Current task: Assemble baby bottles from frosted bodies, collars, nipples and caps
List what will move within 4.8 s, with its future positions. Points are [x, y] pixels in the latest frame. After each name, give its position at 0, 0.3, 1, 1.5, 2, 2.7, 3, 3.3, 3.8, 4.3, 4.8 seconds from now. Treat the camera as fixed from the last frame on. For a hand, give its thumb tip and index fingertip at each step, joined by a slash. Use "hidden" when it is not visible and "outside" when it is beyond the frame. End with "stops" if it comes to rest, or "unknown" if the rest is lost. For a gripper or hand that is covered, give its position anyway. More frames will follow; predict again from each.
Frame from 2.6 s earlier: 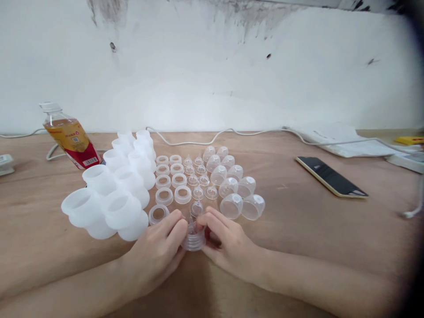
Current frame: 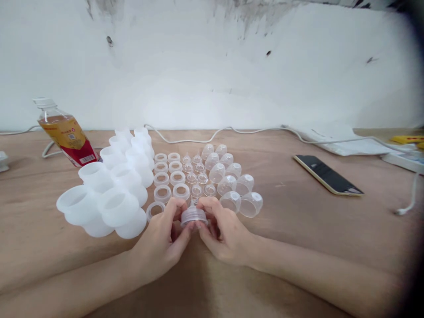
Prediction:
translucent screw collar: [194, 216] [194, 219] [195, 221] [193, 222] [197, 210] [214, 169] [222, 145] [203, 167] [209, 174] [206, 169] [209, 167]
clear silicone nipple: [193, 208] [194, 209] [195, 214] [193, 209] [200, 198] [228, 162] [234, 142] [214, 160] [218, 166] [217, 164] [219, 161]
frosted bottle body: [123, 214] [123, 214] [123, 214] [123, 214] [123, 214] [157, 186] [179, 178] [179, 181] [174, 208] [181, 181] [182, 179]
left hand: [191, 224]/[187, 219] [190, 223]/[190, 219] [189, 221]/[190, 220] [187, 224]/[188, 219] [127, 225]/[110, 183] [159, 191]/[154, 144] [188, 174]/[180, 148] [191, 184]/[190, 165] [192, 174]/[183, 174] [194, 192]/[184, 164] [194, 191]/[183, 163]
right hand: [200, 227]/[196, 214] [199, 227]/[195, 216] [201, 221]/[197, 216] [193, 233]/[196, 212] [203, 219]/[204, 184] [210, 181]/[208, 156] [223, 145]/[218, 132] [203, 179]/[198, 153] [211, 190]/[198, 165] [200, 185]/[199, 158] [203, 184]/[202, 156]

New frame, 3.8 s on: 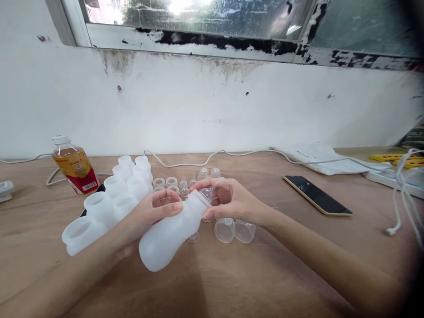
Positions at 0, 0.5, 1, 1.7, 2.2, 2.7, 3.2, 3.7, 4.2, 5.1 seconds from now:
translucent screw collar: [201, 202] [199, 197] [201, 195] [201, 195] [200, 196] [198, 199] [199, 196] [196, 202] [191, 190] [182, 187]
clear silicone nipple: [208, 195] [208, 192] [209, 190] [209, 189] [208, 190] [207, 194] [207, 191] [205, 198] [198, 182] [186, 178]
frosted bottle body: [170, 236] [176, 209] [177, 207] [174, 208] [173, 208] [174, 210] [175, 208] [175, 214] [175, 206] [173, 211]
clear dome cap: [245, 231] [245, 231] [245, 231] [245, 231] [245, 231] [245, 231] [245, 231] [245, 231] [244, 229] [204, 173]
left hand: [185, 203]/[179, 202] [188, 219]/[179, 193] [188, 218]/[179, 191] [183, 208]/[179, 184] [185, 215]/[179, 185] [193, 219]/[184, 199] [190, 211]/[189, 194] [190, 221]/[178, 205] [192, 211]/[182, 200] [185, 203]/[180, 197]
right hand: [203, 217]/[191, 194] [193, 213]/[192, 186] [196, 211]/[195, 184] [197, 214]/[194, 185] [196, 214]/[193, 186] [194, 218]/[191, 190] [197, 214]/[192, 186] [191, 218]/[191, 195] [247, 230]/[242, 217] [208, 175]/[199, 169]

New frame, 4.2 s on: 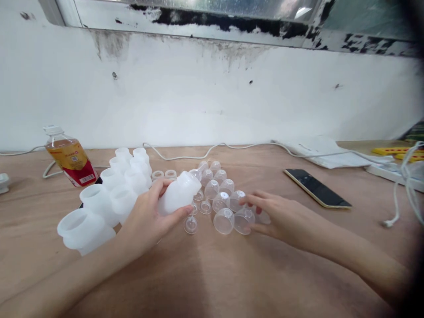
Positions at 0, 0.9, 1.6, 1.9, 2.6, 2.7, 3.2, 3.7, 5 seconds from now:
translucent screw collar: [191, 182] [182, 180] [190, 186] [190, 189] [189, 190] [189, 189] [245, 135] [240, 148] [237, 151]
clear silicone nipple: [197, 174] [186, 170] [196, 177] [196, 179] [196, 180] [197, 179] [251, 127] [243, 142] [239, 145]
frosted bottle body: [174, 199] [173, 204] [176, 209] [177, 213] [177, 216] [176, 216] [228, 151] [234, 162] [231, 164]
clear dome cap: [244, 221] [204, 165] [197, 178] [196, 180] [196, 181] [198, 179] [251, 128] [242, 143] [239, 146]
left hand: [191, 204]/[181, 192] [185, 195]/[179, 190] [190, 203]/[185, 201] [191, 206]/[186, 205] [193, 208]/[189, 201] [193, 211]/[189, 200] [198, 238]/[214, 207] [202, 257]/[229, 238] [175, 312]/[191, 250]
right hand: [247, 222]/[242, 209] [209, 167]/[200, 161] [201, 184]/[188, 172] [200, 188]/[187, 175] [199, 191]/[186, 178] [201, 192]/[188, 178] [244, 135]/[244, 122] [236, 149]/[242, 136] [200, 292]/[185, 249]

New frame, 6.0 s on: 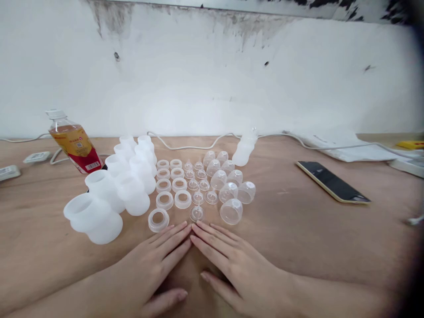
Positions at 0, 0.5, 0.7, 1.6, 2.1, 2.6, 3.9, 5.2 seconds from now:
translucent screw collar: [158, 221] [168, 223] [168, 226] [179, 213] [184, 209] [187, 215] [187, 216] [186, 226]
clear silicone nipple: [197, 213] [193, 219] [199, 227] [203, 210] [200, 210] [191, 215] [188, 215] [186, 218]
left hand: [179, 286]/[197, 241] [170, 239]/[179, 229] [173, 236]/[179, 216] [185, 223]/[180, 205] [184, 221]/[182, 196] [186, 226]/[187, 201] [184, 228]/[187, 204] [177, 229]/[179, 227]
right hand: [209, 273]/[191, 237] [203, 242]/[189, 217] [205, 240]/[191, 218] [201, 219]/[203, 206] [200, 215]/[194, 208] [194, 217]/[187, 211] [191, 209]/[189, 205] [195, 232]/[182, 221]

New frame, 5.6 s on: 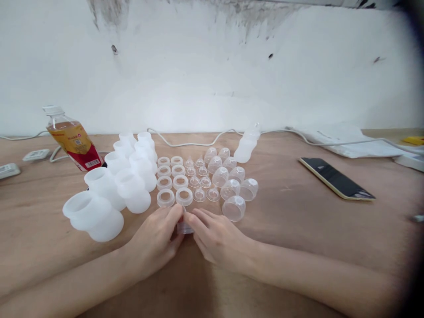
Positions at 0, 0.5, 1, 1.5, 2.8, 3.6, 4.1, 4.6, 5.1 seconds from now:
translucent screw collar: [185, 226] [186, 227] [189, 218] [190, 217] [189, 219] [187, 219] [187, 218] [184, 212] [185, 216]
clear silicone nipple: [185, 217] [186, 219] [189, 214] [190, 215] [187, 209] [186, 209] [187, 209] [184, 202] [185, 205]
left hand: [176, 227]/[181, 229] [176, 228]/[182, 229] [187, 222]/[185, 217] [185, 217]/[187, 216] [180, 221]/[181, 216] [175, 223]/[182, 219] [172, 220]/[178, 218] [172, 214]/[175, 216] [182, 221]/[179, 204]
right hand: [198, 230]/[181, 224] [196, 230]/[183, 224] [194, 221]/[188, 213] [195, 216]/[187, 211] [196, 221]/[185, 210] [198, 220]/[184, 208] [199, 219]/[188, 209] [197, 213]/[188, 205] [198, 215]/[191, 213]

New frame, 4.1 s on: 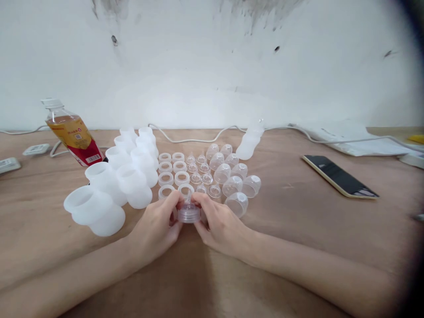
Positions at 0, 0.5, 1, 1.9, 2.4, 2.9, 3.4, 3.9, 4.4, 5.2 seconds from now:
translucent screw collar: [189, 214] [186, 208] [187, 212] [186, 216] [187, 213] [194, 218] [197, 215] [206, 200] [210, 196] [209, 206]
clear silicone nipple: [189, 205] [186, 198] [187, 201] [187, 205] [194, 202] [203, 210] [208, 210] [216, 198] [220, 190] [220, 203]
frosted bottle body: [95, 211] [95, 211] [95, 211] [95, 211] [97, 213] [138, 210] [175, 208] [177, 210] [176, 211] [175, 213]
left hand: [174, 216]/[180, 214] [174, 210]/[177, 212] [184, 217]/[181, 199] [183, 214]/[187, 203] [102, 218]/[75, 190] unknown
right hand: [201, 215]/[190, 205] [199, 209]/[191, 201] [201, 211]/[193, 209] [188, 221]/[192, 210] [196, 218]/[190, 191] [201, 221]/[201, 207] [202, 215]/[204, 207] [211, 204]/[210, 191] [214, 209]/[210, 178] [208, 224]/[197, 192]

